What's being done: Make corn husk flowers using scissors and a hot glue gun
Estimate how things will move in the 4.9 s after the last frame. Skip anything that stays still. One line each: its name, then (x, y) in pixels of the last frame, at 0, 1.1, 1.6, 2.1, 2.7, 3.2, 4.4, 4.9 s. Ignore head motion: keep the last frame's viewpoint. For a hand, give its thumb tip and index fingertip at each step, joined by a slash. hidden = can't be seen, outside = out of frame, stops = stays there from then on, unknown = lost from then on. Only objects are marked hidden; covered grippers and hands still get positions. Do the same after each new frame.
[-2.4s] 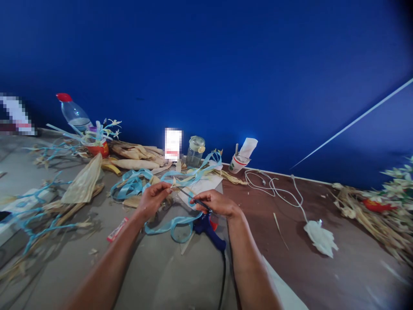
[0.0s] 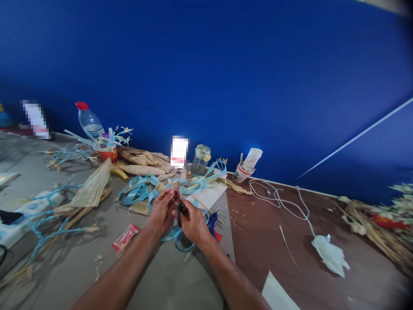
black-handled scissors: (181, 204) (181, 207) (185, 205) (181, 208) (184, 217) stops
small corn husk flower piece: (176, 187) (178, 187) (177, 186) (176, 187) (180, 190) (184, 191) stops
left hand: (177, 191)/(174, 191) (178, 192)/(176, 191) (177, 191)/(174, 191) (175, 190)/(174, 190) (177, 191)/(176, 191) (181, 194)/(179, 193) (185, 200)/(183, 194) (183, 201)/(181, 196)
right hand: (175, 212)/(174, 204) (175, 210)/(175, 198) (178, 207)/(178, 204) (182, 214)/(185, 208) (185, 191)/(182, 190) (190, 187)/(187, 191) stops

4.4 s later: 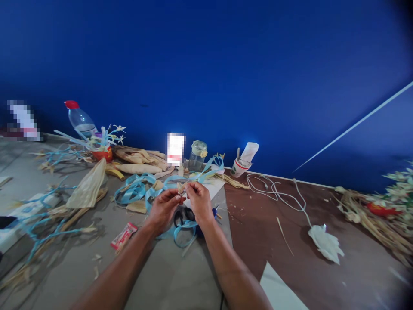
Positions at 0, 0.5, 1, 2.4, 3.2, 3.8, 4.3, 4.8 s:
black-handled scissors: (181, 215) (181, 215) (181, 215) (177, 211) (181, 193) (165, 202) stops
small corn husk flower piece: (182, 189) (182, 190) (180, 191) (157, 186) (151, 188) (158, 184) stops
left hand: (181, 197)/(179, 191) (180, 198)/(178, 193) (176, 191)/(174, 191) (167, 185)/(164, 187) (161, 182)/(157, 185) (158, 181)/(153, 188) (158, 182)/(156, 187) (159, 182)/(155, 191)

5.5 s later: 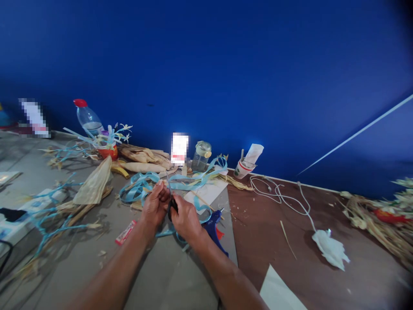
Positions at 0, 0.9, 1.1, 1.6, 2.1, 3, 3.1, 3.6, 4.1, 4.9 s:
black-handled scissors: (172, 201) (186, 213) stops
small corn husk flower piece: (165, 183) (180, 190) (181, 191) (183, 193) (182, 194) (188, 194) (186, 193) (184, 196) (184, 199) (191, 198)
left hand: (165, 181)/(161, 190) (179, 189)/(176, 191) (184, 191)/(181, 193) (184, 190)/(183, 192) (182, 190)/(181, 193) (188, 195)/(184, 200) (187, 195)/(185, 197) (185, 201)/(188, 200) (191, 203)/(191, 209) (189, 202)/(192, 204)
right hand: (172, 206)/(169, 196) (186, 194)/(181, 186) (185, 194)/(182, 191) (188, 194)/(183, 194) (185, 193)/(186, 197) (191, 189)/(193, 194) (193, 188)/(194, 192) (186, 193)/(188, 197) (189, 192)/(190, 196) (194, 196)/(196, 198)

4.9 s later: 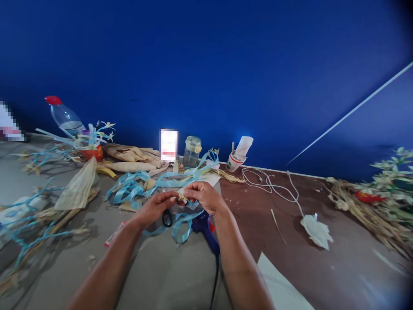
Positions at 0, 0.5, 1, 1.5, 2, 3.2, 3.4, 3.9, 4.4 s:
small corn husk flower piece: (181, 195) (176, 193) (176, 191) (176, 190) (175, 190) (172, 192) (172, 193) (174, 193) (169, 188)
left hand: (178, 199)/(182, 201) (176, 195)/(178, 195) (175, 195)/(174, 193) (175, 197)/(171, 188) (175, 196)/(174, 193) (173, 197)/(173, 192) (174, 198)/(173, 192) (174, 198)/(174, 193) (168, 192)/(169, 188)
right hand: (182, 192)/(185, 195) (187, 181)/(188, 184) (181, 184)/(180, 189) (179, 184)/(180, 189) (176, 186)/(178, 192) (178, 185)/(179, 194) (179, 184)/(180, 194) (182, 183)/(184, 192) (181, 187)/(181, 192)

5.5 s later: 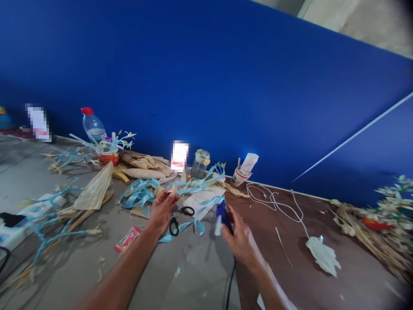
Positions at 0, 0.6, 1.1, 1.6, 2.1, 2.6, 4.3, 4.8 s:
small corn husk flower piece: (174, 190) (180, 200) (172, 193) (171, 189) (173, 188) (173, 188) (162, 185) (165, 185)
blue hot glue gun: (223, 214) (202, 208) (203, 208) (214, 206) (196, 208) (201, 204) hidden (196, 190)
left hand: (175, 193)/(173, 194) (181, 206)/(179, 207) (173, 198)/(168, 200) (173, 193)/(172, 193) (173, 193)/(172, 194) (174, 193)/(172, 193) (164, 189)/(161, 190) (166, 189)/(163, 191)
right hand: (223, 225)/(224, 208) (205, 219)/(213, 194) (206, 218)/(216, 192) (205, 215)/(197, 215) (189, 223)/(199, 193) (193, 216)/(203, 191) unknown

